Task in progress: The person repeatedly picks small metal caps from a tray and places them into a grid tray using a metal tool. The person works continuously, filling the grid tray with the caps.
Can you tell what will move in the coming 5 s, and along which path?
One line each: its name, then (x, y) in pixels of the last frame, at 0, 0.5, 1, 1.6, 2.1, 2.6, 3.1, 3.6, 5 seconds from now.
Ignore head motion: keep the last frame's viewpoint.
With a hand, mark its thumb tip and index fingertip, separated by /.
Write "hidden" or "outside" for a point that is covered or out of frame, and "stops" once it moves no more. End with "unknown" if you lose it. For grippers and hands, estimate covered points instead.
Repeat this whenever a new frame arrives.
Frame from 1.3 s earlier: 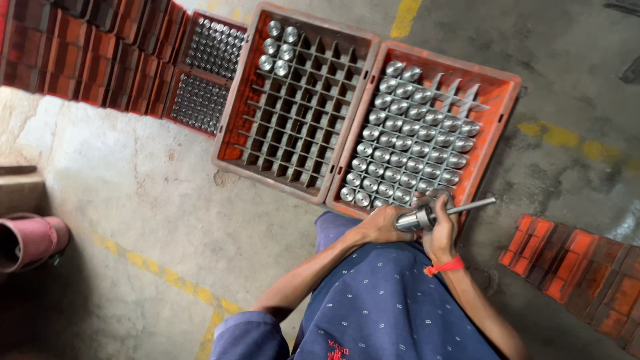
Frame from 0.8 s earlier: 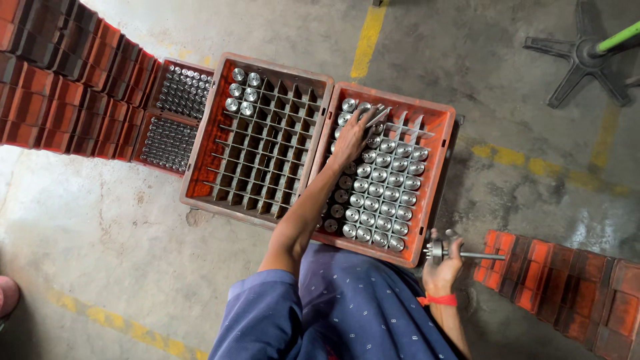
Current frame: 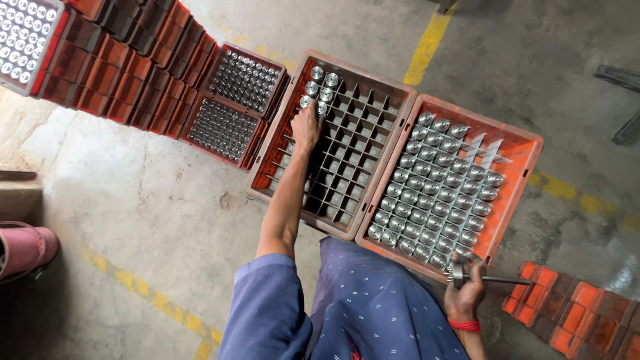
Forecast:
metal chuck tool with long shaft: (470, 276) (451, 261) (462, 266) (526, 285) (501, 281) (465, 275) (448, 260) (463, 265) (516, 292)
shiny cylindrical metal cap: (321, 108) (348, 171) (428, 270) (447, 186) (468, 148) stops
shiny cylindrical metal cap: (306, 101) (306, 101) (306, 101) (306, 101) (306, 101) (306, 101) (341, 171) (428, 269) (504, 164)
left hand: (332, 109)/(317, 95) (372, 178)/(369, 177) (434, 282)/(432, 263) (468, 198)/(457, 170) (461, 152)/(464, 141) (314, 99)/(297, 88) (370, 176)/(362, 173) (434, 277)/(432, 260) (415, 106)/(433, 113)
right hand: (483, 260)/(470, 254) (462, 247)/(450, 243) (473, 246)/(454, 242) (548, 272)/(533, 262) (518, 267)/(502, 259) (483, 258)/(468, 252) (460, 245)/(449, 241) (477, 246)/(460, 242) (535, 278)/(519, 269)

